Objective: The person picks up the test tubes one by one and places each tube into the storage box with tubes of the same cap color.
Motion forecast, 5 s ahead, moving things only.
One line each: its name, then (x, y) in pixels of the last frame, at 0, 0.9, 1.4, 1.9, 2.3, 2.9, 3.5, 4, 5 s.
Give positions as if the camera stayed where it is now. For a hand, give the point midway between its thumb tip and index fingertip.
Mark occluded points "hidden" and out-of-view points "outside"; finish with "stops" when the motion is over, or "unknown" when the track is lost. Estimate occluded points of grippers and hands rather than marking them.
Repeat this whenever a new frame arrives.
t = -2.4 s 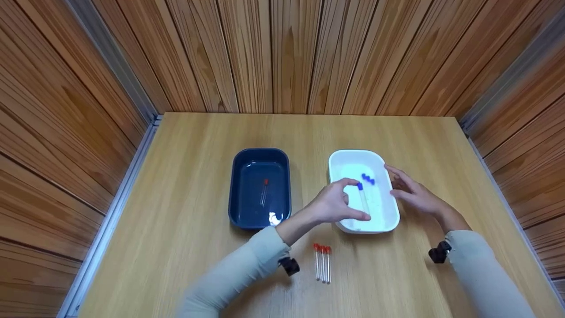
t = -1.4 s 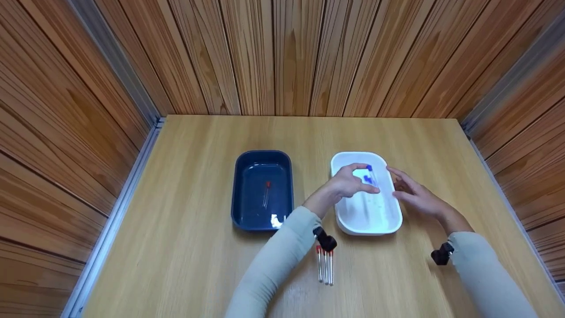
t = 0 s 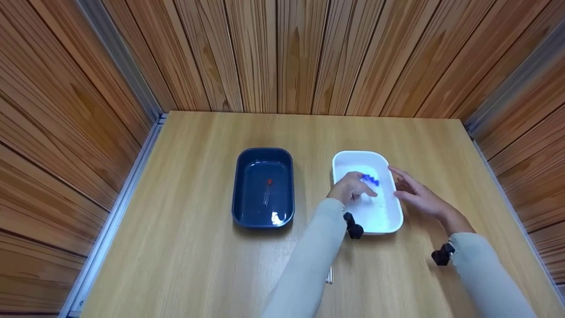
left hand: (373, 186) (371, 185) (373, 183) (380, 178) (385, 173) (387, 177) (371, 184) (347, 182) (317, 180)

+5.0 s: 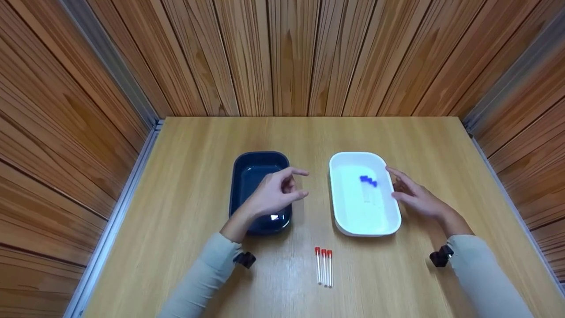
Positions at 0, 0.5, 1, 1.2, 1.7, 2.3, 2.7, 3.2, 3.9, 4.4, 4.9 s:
left hand: (312, 183) (293, 184) (275, 179) (269, 179) (251, 174) (240, 169) (237, 171) (240, 179) (239, 185) stops

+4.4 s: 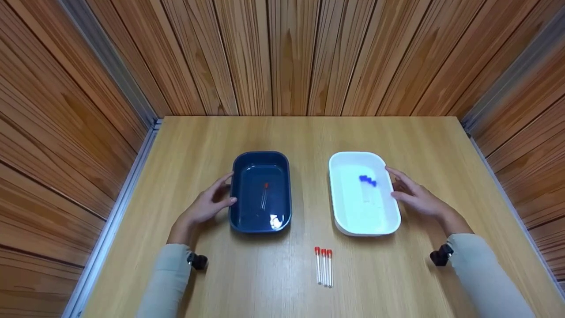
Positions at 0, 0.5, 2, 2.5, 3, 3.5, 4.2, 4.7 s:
right hand: (393, 179) (394, 179) (371, 186) (357, 202) (344, 214) (331, 232) (326, 243) (325, 261)

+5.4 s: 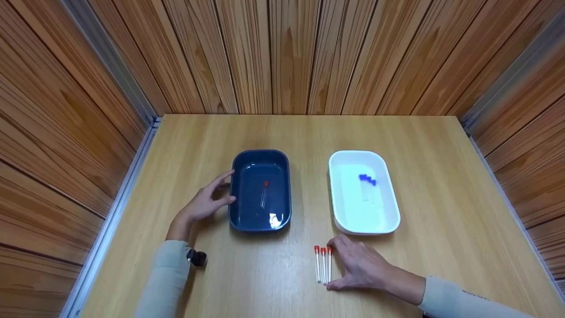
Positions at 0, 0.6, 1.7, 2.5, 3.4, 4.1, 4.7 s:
red-capped test tube: (330, 266) (330, 266) (327, 233) (310, 213) (287, 197) (273, 180) (261, 176)
right hand: (330, 267) (331, 267) (328, 235) (312, 213) (287, 198) (276, 179) (264, 175)

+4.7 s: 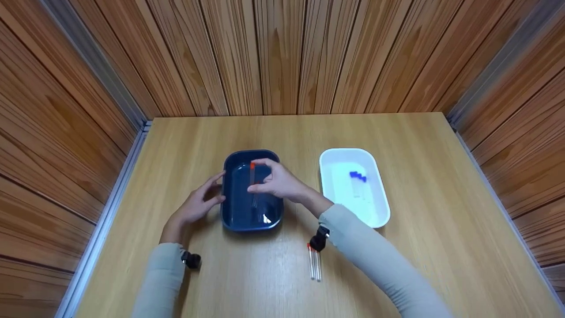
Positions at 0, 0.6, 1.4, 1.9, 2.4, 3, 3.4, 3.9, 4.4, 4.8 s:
red-capped test tube: (252, 176) (242, 174) (242, 182) (242, 186) (242, 188) (233, 193) stops
right hand: (255, 175) (244, 173) (244, 181) (243, 186) (243, 187) (244, 186) (243, 181) (241, 179) (247, 178) (254, 178)

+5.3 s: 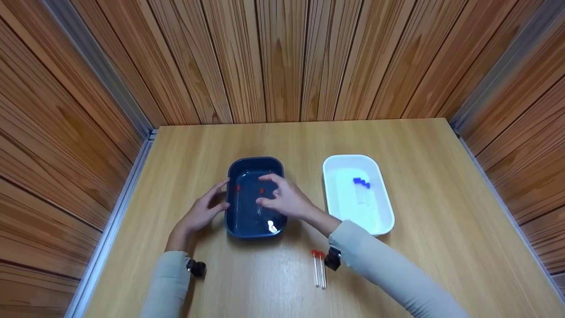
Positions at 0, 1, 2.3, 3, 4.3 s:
right hand: (263, 190) (285, 216) (311, 262) (323, 270) (323, 267)

